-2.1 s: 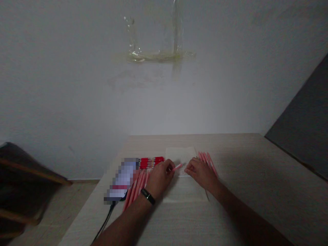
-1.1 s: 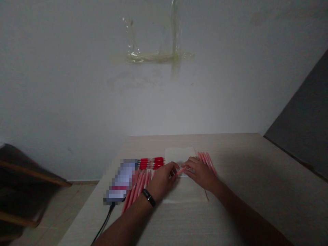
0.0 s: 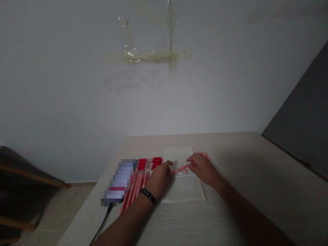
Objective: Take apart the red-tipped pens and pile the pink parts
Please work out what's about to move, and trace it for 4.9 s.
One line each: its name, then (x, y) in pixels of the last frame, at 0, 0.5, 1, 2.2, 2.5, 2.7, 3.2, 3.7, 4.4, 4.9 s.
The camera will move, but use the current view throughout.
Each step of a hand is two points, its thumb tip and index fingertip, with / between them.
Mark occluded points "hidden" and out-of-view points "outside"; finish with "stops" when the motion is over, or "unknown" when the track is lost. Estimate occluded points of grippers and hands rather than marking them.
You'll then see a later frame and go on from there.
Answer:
left hand: (172, 174)/(174, 166) (171, 173)/(174, 166) (172, 174)/(173, 166) (167, 163)/(166, 166) (168, 164)/(167, 168) (167, 165)/(167, 168) (170, 169)/(172, 170) (176, 171)/(176, 173) (174, 169)/(176, 168) (181, 169)/(182, 169)
right hand: (188, 165)/(187, 164) (188, 165)/(187, 164) (191, 163)/(190, 161) (197, 160)/(199, 165) (195, 160)/(196, 163) (196, 159)/(197, 163) (197, 159)/(198, 163) (194, 162)/(195, 165) (194, 163)/(194, 165) (189, 166)/(189, 166)

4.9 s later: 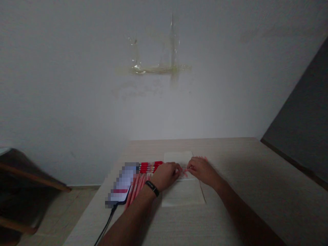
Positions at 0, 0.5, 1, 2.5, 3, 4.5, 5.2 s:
left hand: (181, 172)/(181, 172) (180, 173)/(178, 177) (179, 172)/(177, 176) (178, 171)/(177, 173) (179, 173)/(180, 173) (174, 171)/(176, 169) (176, 175)/(179, 172)

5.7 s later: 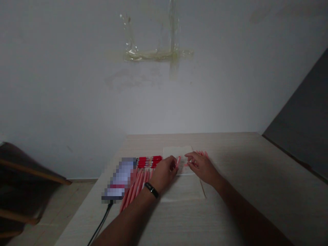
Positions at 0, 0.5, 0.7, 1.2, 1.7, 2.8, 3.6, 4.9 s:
white pen refill: (185, 174) (185, 174) (185, 174) (185, 174) (185, 174) (185, 174) (186, 174) (183, 165)
left hand: (176, 169)/(177, 166) (174, 170)/(174, 167) (175, 168)/(176, 165) (174, 169)/(175, 165) (177, 164)/(175, 168) (177, 174)/(180, 176) (174, 175)/(178, 177) (175, 163)/(175, 168)
right hand: (189, 163)/(185, 158) (189, 164)/(186, 162) (191, 163)/(189, 162) (194, 164)/(192, 163) (194, 163)/(192, 164) (191, 165)/(192, 166) (191, 165)/(192, 167) (197, 159)/(193, 159)

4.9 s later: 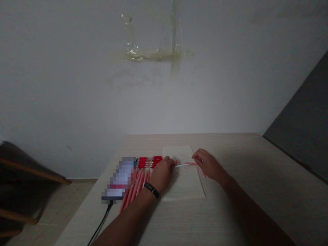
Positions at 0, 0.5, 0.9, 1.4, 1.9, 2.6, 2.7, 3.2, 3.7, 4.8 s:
pink pen grip section: (193, 164) (191, 164) (191, 163) (190, 164) (192, 162) (192, 162) (193, 160) (192, 161) (192, 162) (186, 165)
right hand: (197, 159)/(194, 159) (194, 163)/(193, 163) (194, 163)/(191, 165) (191, 164)/(188, 165) (193, 164)/(191, 163) (195, 163)/(194, 164) (197, 161)/(195, 162) (196, 161)/(194, 162) (196, 162)/(194, 162) (192, 172)/(189, 164)

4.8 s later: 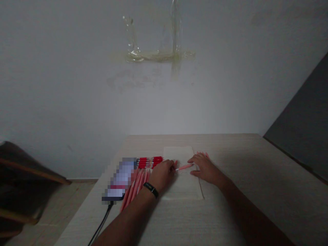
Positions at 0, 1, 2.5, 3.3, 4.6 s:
pink pen grip section: (187, 166) (187, 165) (189, 163) (193, 160) (189, 163)
white pen refill: (178, 169) (179, 167) (180, 162) (184, 158) hidden
left hand: (175, 169)/(175, 171) (174, 168)/(179, 166) (176, 165)/(175, 157) (170, 168)/(172, 166) (173, 168)/(178, 167)
right hand: (192, 172)/(189, 164) (188, 167)/(189, 167) (191, 165)/(190, 165) (196, 162)/(194, 161) (192, 161)/(189, 159)

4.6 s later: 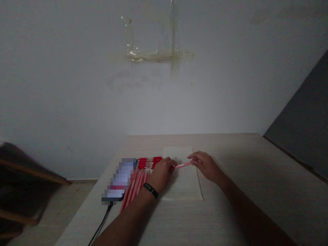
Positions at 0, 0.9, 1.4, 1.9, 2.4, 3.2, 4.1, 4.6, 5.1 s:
pink pen barrel: (179, 166) (179, 167) (179, 166) (179, 166) (181, 167) (165, 160) (165, 160) (168, 161) (182, 161)
pink pen grip section: (189, 163) (188, 165) (190, 163) (190, 163) (191, 160) (179, 163) (181, 164) (180, 166) (193, 156)
left hand: (173, 168)/(177, 167) (172, 168)/(177, 167) (172, 167)/(176, 168) (172, 167)/(175, 168) (178, 170)/(181, 169) (181, 165)/(178, 163) (183, 165)/(181, 165) (184, 167)/(182, 165) (181, 163)/(179, 164)
right hand: (192, 161)/(188, 159) (191, 162)/(194, 167) (190, 164)/(192, 164) (190, 165)/(193, 167) (189, 161)/(190, 163) (188, 167)/(187, 167) (188, 166)/(188, 167) (186, 169)/(187, 170) (199, 153)/(197, 153)

